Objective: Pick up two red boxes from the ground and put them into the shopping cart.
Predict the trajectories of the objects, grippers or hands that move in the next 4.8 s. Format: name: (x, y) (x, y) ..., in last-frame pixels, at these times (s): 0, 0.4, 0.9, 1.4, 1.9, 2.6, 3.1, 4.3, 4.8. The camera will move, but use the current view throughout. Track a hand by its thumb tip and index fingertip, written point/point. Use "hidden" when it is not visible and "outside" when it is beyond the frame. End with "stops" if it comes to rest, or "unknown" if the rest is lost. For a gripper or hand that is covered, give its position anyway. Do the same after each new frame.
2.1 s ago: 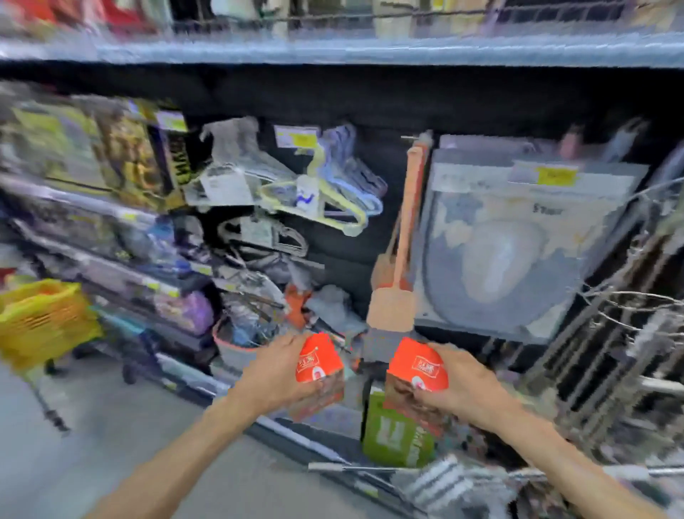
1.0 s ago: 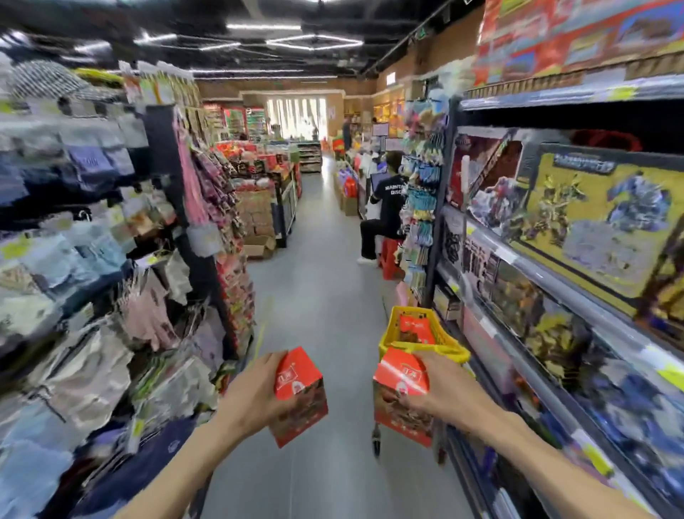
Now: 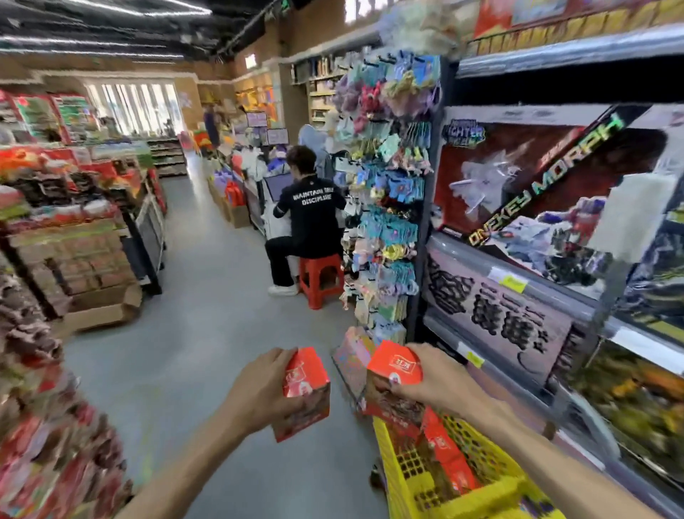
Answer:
red box: (302, 393) (381, 324) (435, 366) (427, 441) (421, 450) (421, 447) (423, 424) hidden hidden
red box: (394, 387) (427, 343) (472, 377) (464, 425) (442, 439) (433, 478) (437, 448) hidden hidden
left hand: (314, 398)/(298, 349) (391, 337)/(387, 310) (433, 382)/(444, 368) (401, 442)/(428, 438) (397, 446)/(425, 442) (407, 448)/(431, 440) (436, 424)/(454, 417) unknown
right hand: (390, 386)/(398, 357) (423, 341)/(441, 322) (461, 372)/(495, 383) (448, 421)/(483, 430) (427, 447)/(462, 439) (429, 500)/(445, 479) (441, 453)/(462, 454) unknown

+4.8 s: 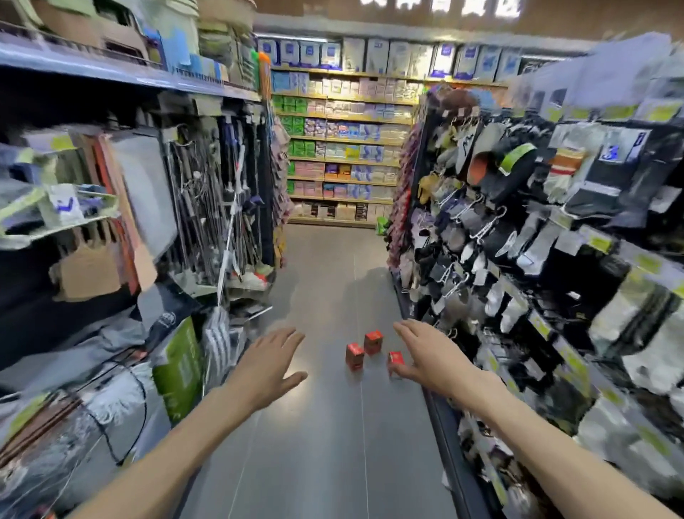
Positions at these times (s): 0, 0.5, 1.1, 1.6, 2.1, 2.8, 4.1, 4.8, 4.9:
red box: (355, 356) (355, 356) (355, 356) (355, 356) (355, 356) (341, 343) (248, 264) (273, 310) (285, 323)
red box: (373, 342) (373, 342) (373, 342) (373, 342) (373, 342) (371, 343) (272, 257) (223, 287) (228, 306)
left hand: (308, 372)/(302, 333) (337, 279)/(338, 257) (348, 253)/(350, 239) (345, 282)/(351, 272) (346, 342)/(357, 334) (341, 340)/(339, 332) (266, 258)/(244, 258) (279, 281)/(265, 298) (289, 291)/(280, 311)
right hand: (395, 367)/(399, 333) (388, 277)/(392, 254) (382, 248)/(384, 233) (380, 271)/(380, 262) (374, 321)/(370, 312) (379, 334)/(371, 325) (276, 238)/(268, 237) (248, 254)/(230, 256) (253, 268)/(230, 273)

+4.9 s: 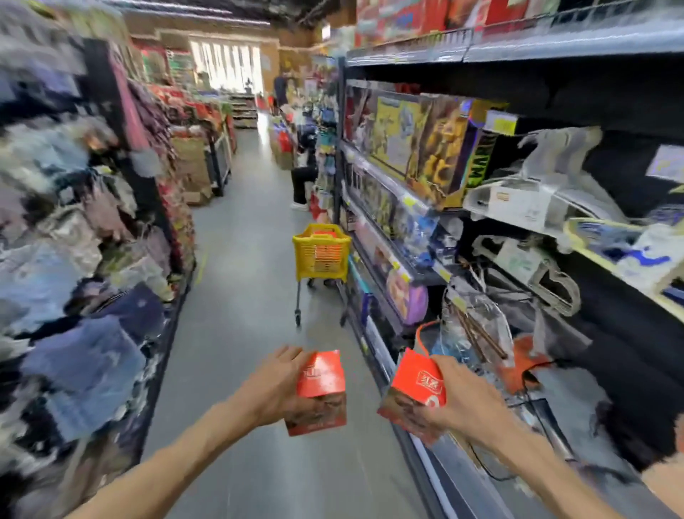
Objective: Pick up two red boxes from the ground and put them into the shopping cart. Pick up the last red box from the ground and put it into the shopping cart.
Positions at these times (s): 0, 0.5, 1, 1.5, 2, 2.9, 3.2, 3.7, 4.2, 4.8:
red box: (317, 392) (248, 272) (246, 205) (231, 179) (269, 167) (324, 194) (328, 215) (328, 218) (329, 218) (322, 189)
red box: (414, 395) (306, 267) (286, 207) (263, 181) (289, 172) (321, 188) (323, 211) (328, 218) (330, 224) (321, 196)
left hand: (326, 408)/(318, 354) (249, 268)/(243, 240) (249, 200)/(239, 184) (234, 174)/(229, 163) (268, 164)/(271, 159) (320, 198)/(331, 196) (316, 218)/(331, 217) (322, 221)/(334, 218) (323, 222)/(335, 218) (318, 196)/(330, 197)
right hand: (415, 414)/(423, 367) (298, 264)/(310, 239) (280, 199)/(286, 187) (257, 175)/(263, 169) (283, 167)/(292, 163) (315, 183)/(328, 193) (312, 211)/(328, 214) (323, 220)/(336, 221) (324, 228)/(338, 226) (317, 197)/(330, 202)

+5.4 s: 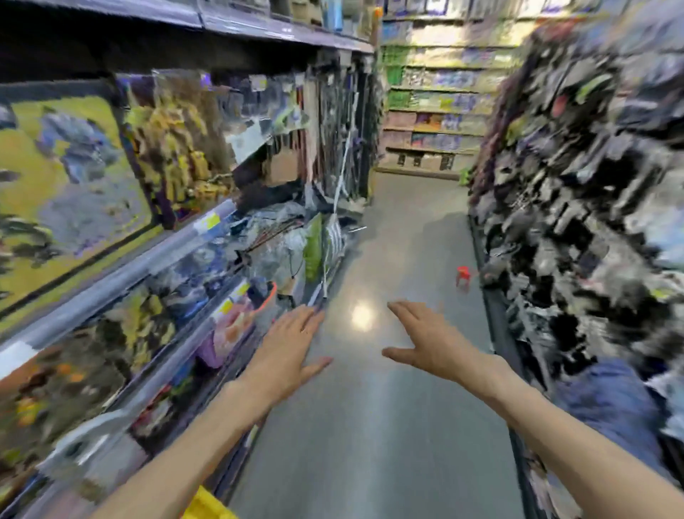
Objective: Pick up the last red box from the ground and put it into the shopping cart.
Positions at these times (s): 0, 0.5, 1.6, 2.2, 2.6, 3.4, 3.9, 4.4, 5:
red box: (463, 277) (463, 277) (463, 277) (463, 277) (463, 277) (462, 277) (451, 229) (425, 162) (385, 146)
left hand: (331, 359)/(320, 315) (435, 255)/(426, 228) (454, 167)/(448, 161) (453, 172)/(449, 167) (447, 202)/(444, 197) (436, 256)/(432, 254) (431, 220)/(427, 219) (407, 163)/(400, 162) (387, 155)/(375, 154)
right hand: (383, 351)/(391, 304) (491, 257)/(497, 229) (482, 175)/(488, 163) (473, 175)/(478, 169) (465, 207)/(472, 207) (456, 271)/(467, 272) (449, 225)/(454, 222) (428, 159)/(427, 157) (392, 141)/(380, 140)

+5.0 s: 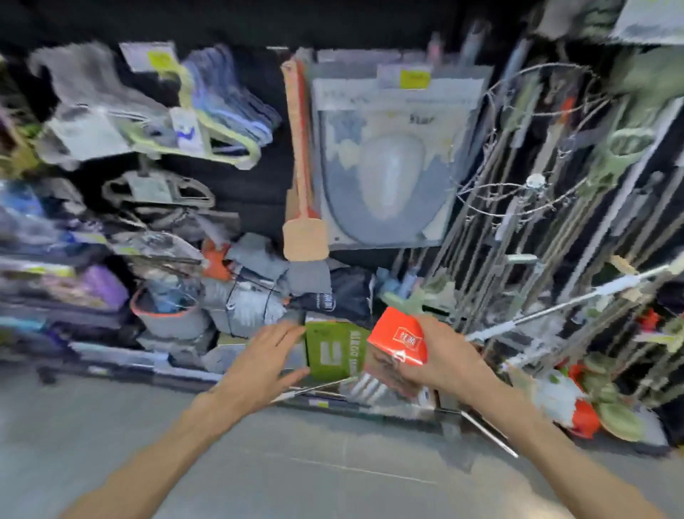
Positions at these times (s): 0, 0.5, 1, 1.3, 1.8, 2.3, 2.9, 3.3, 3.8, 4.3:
red box: (397, 351) (27, 375) outside outside outside outside outside outside outside outside
left hand: (310, 366)/(304, 330) outside outside outside outside outside outside outside outside outside
right hand: (392, 364)/(404, 323) (9, 385)/(22, 348) outside outside outside outside outside outside outside outside

